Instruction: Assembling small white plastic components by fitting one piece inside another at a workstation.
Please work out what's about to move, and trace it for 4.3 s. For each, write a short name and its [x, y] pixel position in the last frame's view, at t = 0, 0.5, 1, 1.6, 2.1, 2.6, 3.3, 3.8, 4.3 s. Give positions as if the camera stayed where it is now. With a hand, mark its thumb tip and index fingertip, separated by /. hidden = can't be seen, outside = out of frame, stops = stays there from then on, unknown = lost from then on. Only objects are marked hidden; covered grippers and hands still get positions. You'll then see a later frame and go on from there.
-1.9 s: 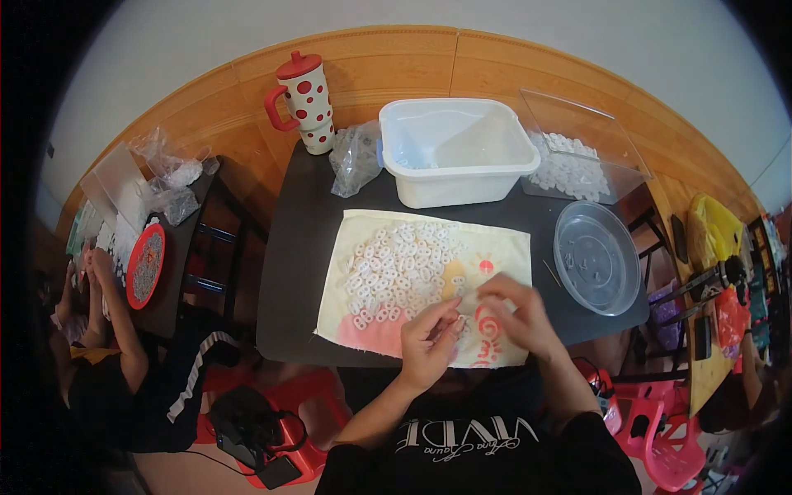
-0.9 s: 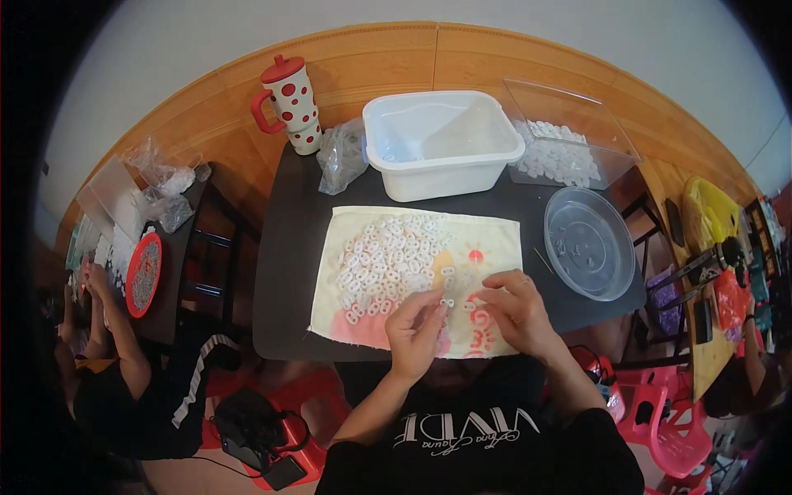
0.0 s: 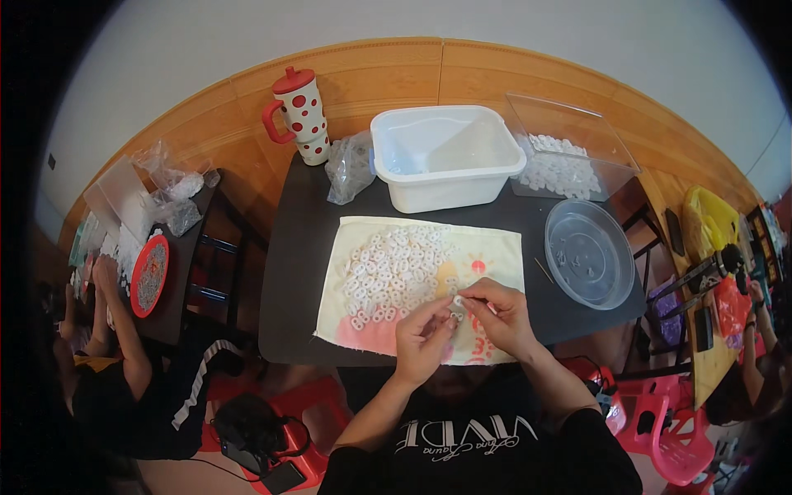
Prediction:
right hand: [467, 304]/[460, 295] [467, 306]/[460, 297] [466, 311]/[460, 304] [469, 314]/[459, 304] [470, 318]/[463, 310] [472, 325]/[462, 315] [464, 340]/[454, 328] [473, 335]/[464, 320] [542, 182]/[541, 177]

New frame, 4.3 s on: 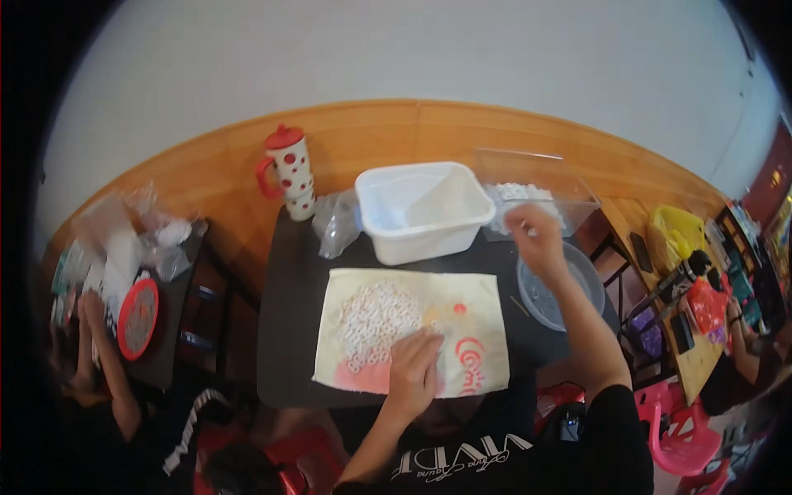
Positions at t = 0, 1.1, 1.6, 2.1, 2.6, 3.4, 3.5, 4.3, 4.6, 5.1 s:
left hand: [431, 356]/[437, 338] [411, 347]/[412, 334] [413, 349]/[414, 338] [443, 350]/[440, 334] [426, 349]/[427, 343] [429, 355]/[431, 349] [429, 355]/[431, 349] [433, 356]/[435, 350] stops
right hand: [510, 227]/[508, 223] [464, 330]/[462, 329] [462, 332]/[463, 328] [449, 340]/[448, 338] [531, 303]/[531, 298] [547, 302]/[542, 299] [545, 303]/[540, 300] [549, 299]/[548, 295] stops

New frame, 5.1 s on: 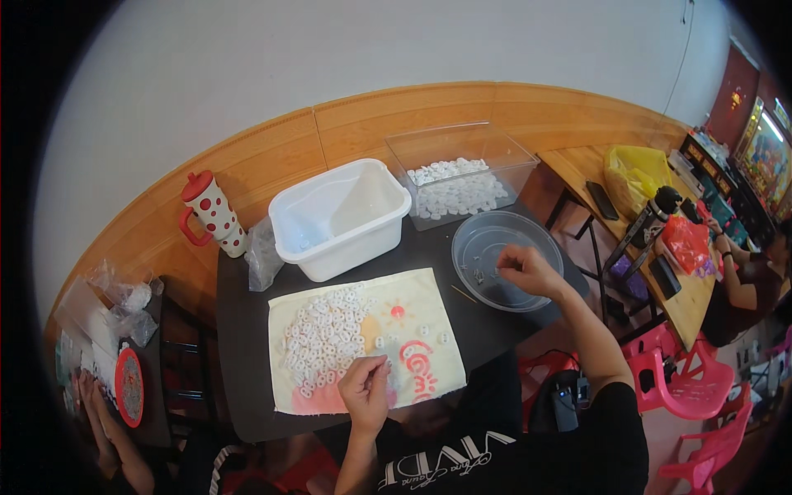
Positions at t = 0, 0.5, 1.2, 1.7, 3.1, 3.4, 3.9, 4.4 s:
right hand: [503, 273]/[503, 271] [499, 273]/[493, 270] [421, 340]/[419, 341] [394, 347]/[389, 348] [384, 353]/[377, 350] [380, 356]/[373, 354] [380, 356]/[375, 354] [387, 349]/[381, 344]

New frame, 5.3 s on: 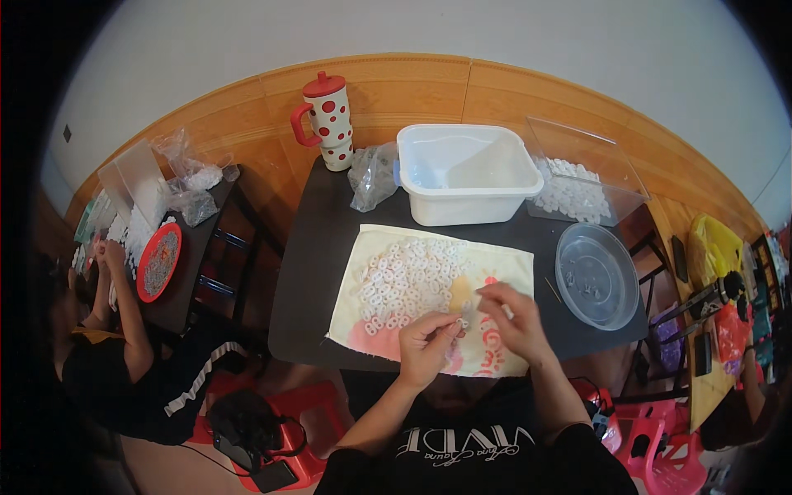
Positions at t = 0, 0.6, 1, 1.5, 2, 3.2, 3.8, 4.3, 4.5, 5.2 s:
small white plastic piece: hidden hidden hidden [468, 307] [466, 313] [466, 319] [472, 325] hidden hidden hidden
left hand: [455, 326]/[460, 317] [454, 327]/[457, 317] [455, 326]/[455, 316] [461, 333]/[460, 304] [461, 334]/[462, 305] [459, 334]/[462, 311] [464, 333]/[467, 315] [464, 333]/[472, 321] [461, 336]/[472, 324] [456, 342]/[467, 335]
right hand: [485, 307]/[481, 297] [494, 333]/[490, 325] [491, 334]/[488, 327] [474, 312]/[471, 307] [473, 316]/[469, 311] [473, 322]/[469, 314] [478, 333]/[477, 323] [484, 336]/[478, 331] [483, 344]/[476, 336] [479, 352]/[474, 344]

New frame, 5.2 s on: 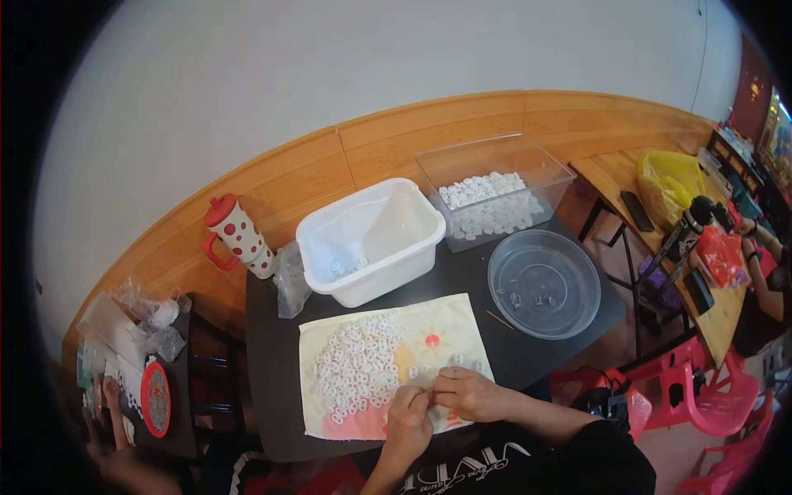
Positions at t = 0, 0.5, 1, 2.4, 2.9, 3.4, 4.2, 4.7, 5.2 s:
left hand: [423, 403]/[429, 395] [426, 401]/[429, 383] [398, 394]/[396, 379] [418, 396]/[415, 393] [420, 396]/[419, 384] stops
right hand: [448, 406]/[438, 401] [482, 302]/[477, 303] [448, 348]/[442, 345] [555, 292]/[547, 286] [553, 292]/[545, 287] [458, 360]/[456, 358] [433, 382]/[431, 385] stops

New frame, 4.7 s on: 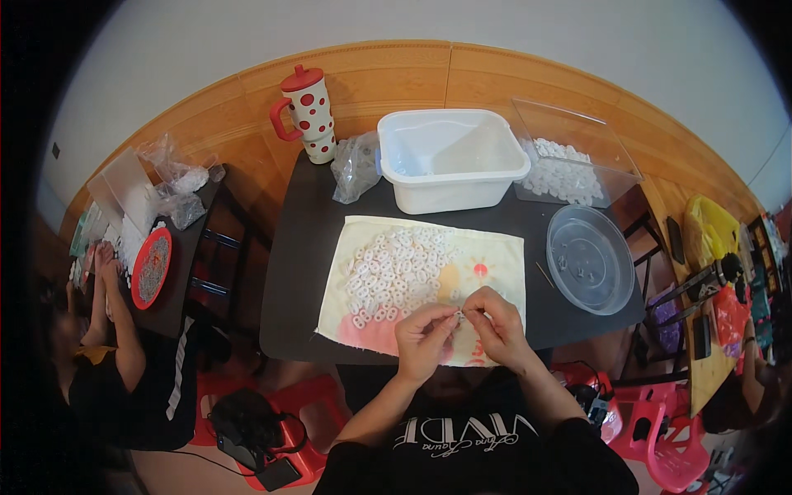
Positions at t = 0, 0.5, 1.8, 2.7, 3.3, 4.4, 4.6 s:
small white plastic piece: [459, 316] [459, 314] [440, 303] [458, 319] stops
small white plastic piece: hidden hidden hidden [460, 299] [452, 310] [456, 317] [456, 318]
left hand: [454, 319]/[455, 310] [453, 318]/[454, 310] [432, 309]/[432, 297] [452, 323]/[451, 295] [450, 322]/[449, 298] [448, 323]/[456, 304] [448, 324]/[458, 304]
right hand: [469, 315]/[470, 312] [472, 312]/[469, 308] [481, 293]/[474, 280] [467, 299]/[462, 295] [461, 313]/[456, 306] [470, 321]/[462, 318] [472, 321]/[463, 319]

